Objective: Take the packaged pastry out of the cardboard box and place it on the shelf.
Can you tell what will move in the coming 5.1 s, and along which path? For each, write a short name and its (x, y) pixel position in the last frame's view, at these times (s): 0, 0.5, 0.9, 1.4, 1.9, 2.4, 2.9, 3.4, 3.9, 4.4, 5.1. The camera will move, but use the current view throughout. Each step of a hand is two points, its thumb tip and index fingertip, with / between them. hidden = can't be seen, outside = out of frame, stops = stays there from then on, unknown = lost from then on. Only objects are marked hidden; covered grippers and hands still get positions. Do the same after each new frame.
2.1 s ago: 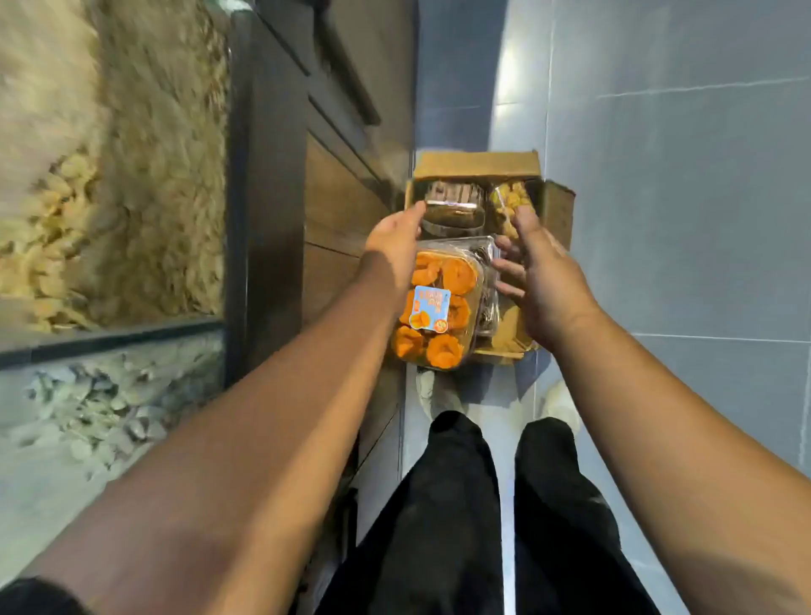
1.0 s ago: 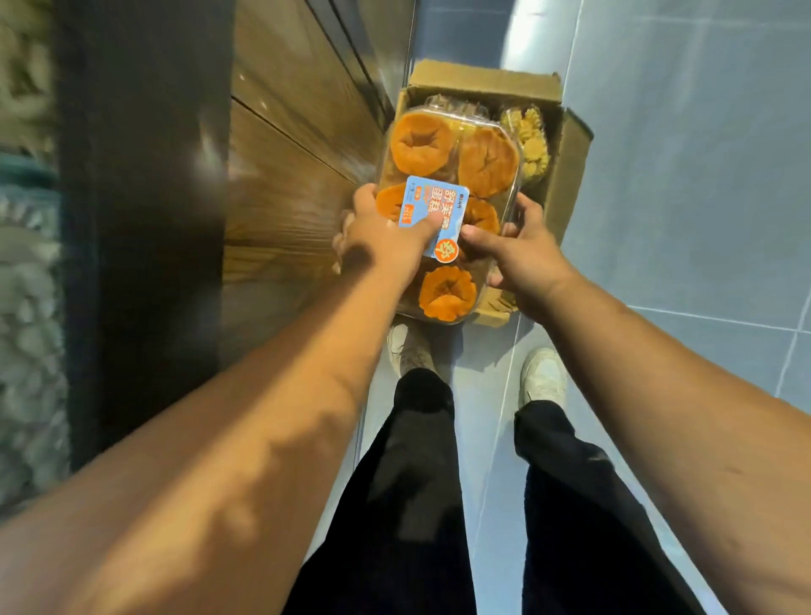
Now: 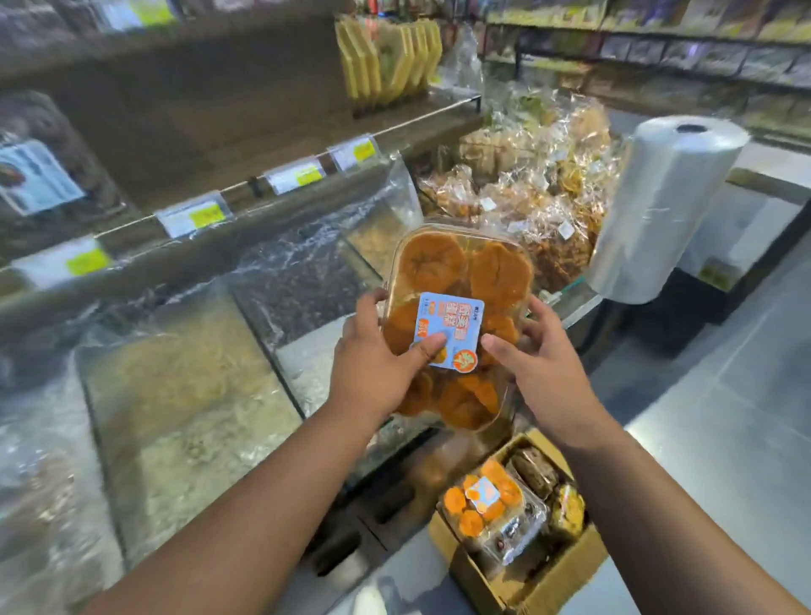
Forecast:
clear pack of orange cakes: (452, 326) (236, 227) (180, 174) (189, 147) (185, 166) (176, 162) (169, 143) stops
left hand: (438, 329)/(381, 288) (190, 223)/(136, 214) (124, 159)/(111, 188) (146, 124)/(162, 145) (124, 154)/(171, 169) (113, 148)/(146, 161) (169, 155)/(178, 159) (371, 320)/(372, 301) (522, 457)/(519, 437) (498, 477)/(490, 460) (473, 496)/(457, 498)
right hand: (476, 333)/(504, 290) (207, 223)/(238, 161) (129, 151)/(137, 80) (122, 118)/(96, 71) (134, 149)/(102, 104) (156, 155)/(130, 97) (213, 180)/(227, 150) (391, 339)/(416, 324) (521, 475)/(546, 465) (522, 474)/(536, 473) (497, 481)/(517, 477)

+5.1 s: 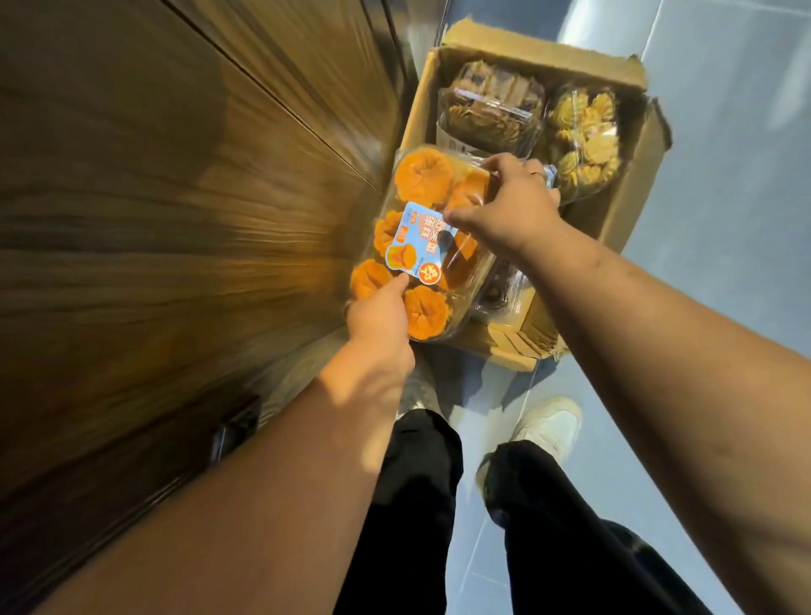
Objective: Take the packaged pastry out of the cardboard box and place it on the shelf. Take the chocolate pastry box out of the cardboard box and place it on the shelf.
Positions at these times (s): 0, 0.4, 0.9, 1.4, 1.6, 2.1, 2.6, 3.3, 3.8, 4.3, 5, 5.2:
clear pack of orange cakes: (424, 243) (514, 191) hidden hidden hidden hidden hidden hidden hidden hidden hidden hidden
left hand: (412, 269)/(389, 284) (478, 215)/(380, 249) unknown
right hand: (443, 207)/(481, 160) (650, 144)/(777, 59) unknown

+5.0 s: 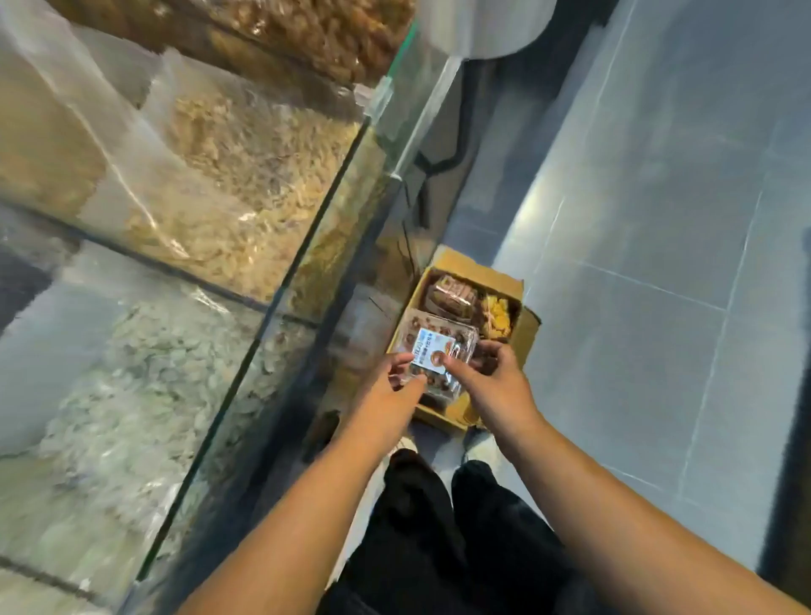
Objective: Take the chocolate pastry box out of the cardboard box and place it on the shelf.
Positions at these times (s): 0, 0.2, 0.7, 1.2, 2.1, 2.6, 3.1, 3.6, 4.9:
clear box of chocolate cookies: (432, 353) (432, 353) (435, 356) (435, 357) (470, 359) (401, 416) outside hidden hidden
left hand: (425, 380)/(419, 362) (444, 368)/(435, 353) (438, 381)/(420, 367) (433, 376)/(414, 364) (429, 370)/(424, 376) (340, 478)/(337, 427) outside unknown
right hand: (442, 365)/(470, 351) (453, 359)/(477, 353) (447, 383)/(472, 373) (442, 374)/(468, 371) (492, 393)/(493, 375) (469, 484)/(465, 432) outside unknown

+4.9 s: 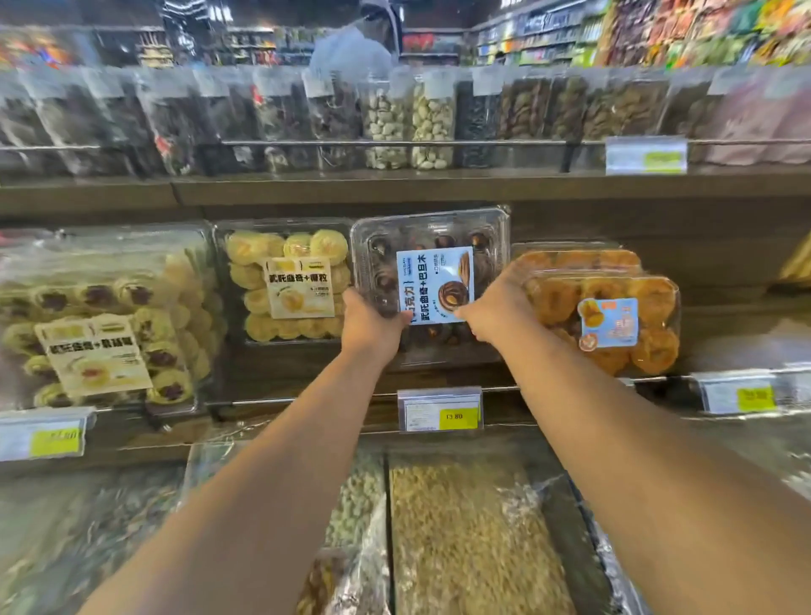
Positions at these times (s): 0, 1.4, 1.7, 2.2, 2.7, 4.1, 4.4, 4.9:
clear box of chocolate cookies: (433, 281) (448, 356) stops
left hand: (408, 316)/(370, 299) (475, 415)/(447, 382) (672, 572)/(656, 546) outside outside outside outside outside
right hand: (461, 315)/(508, 270) (512, 445)/(523, 397) (683, 603)/(680, 549) outside outside outside outside outside

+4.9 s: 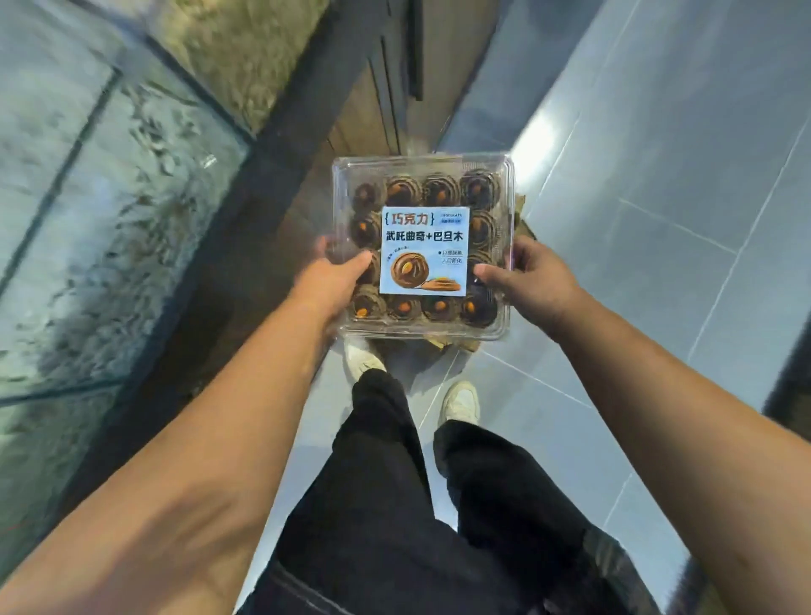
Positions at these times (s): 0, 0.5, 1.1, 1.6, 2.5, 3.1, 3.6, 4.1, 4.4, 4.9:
left hand: (373, 250)/(342, 238) outside unknown

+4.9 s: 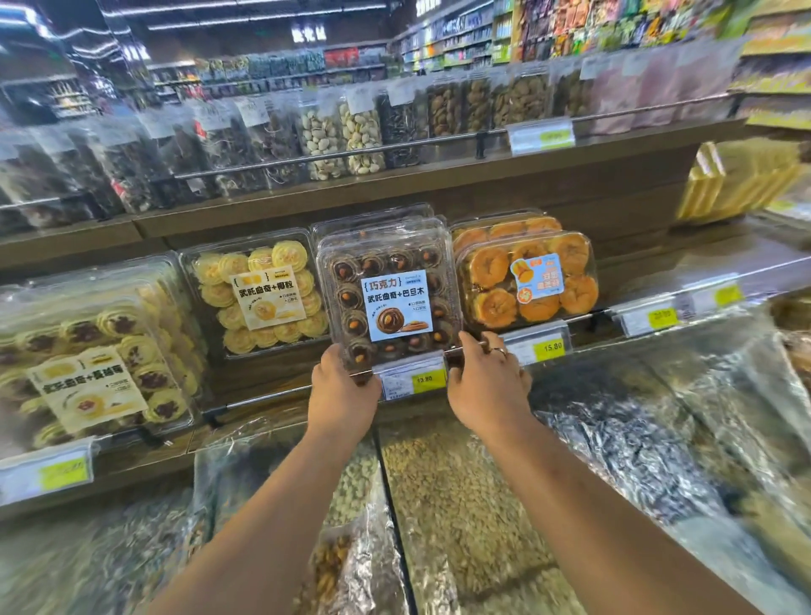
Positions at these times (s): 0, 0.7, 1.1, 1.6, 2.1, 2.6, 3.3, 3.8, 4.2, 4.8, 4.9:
clear box of chocolate cookies: hidden outside outside outside outside outside outside outside outside (728, 455) (625, 398)
left hand: (382, 377)/(350, 353) outside outside outside outside outside outside outside outside (760, 594)/(691, 532) (621, 506)/(570, 467)
right hand: (459, 372)/(468, 331) outside outside outside outside outside outside outside unknown

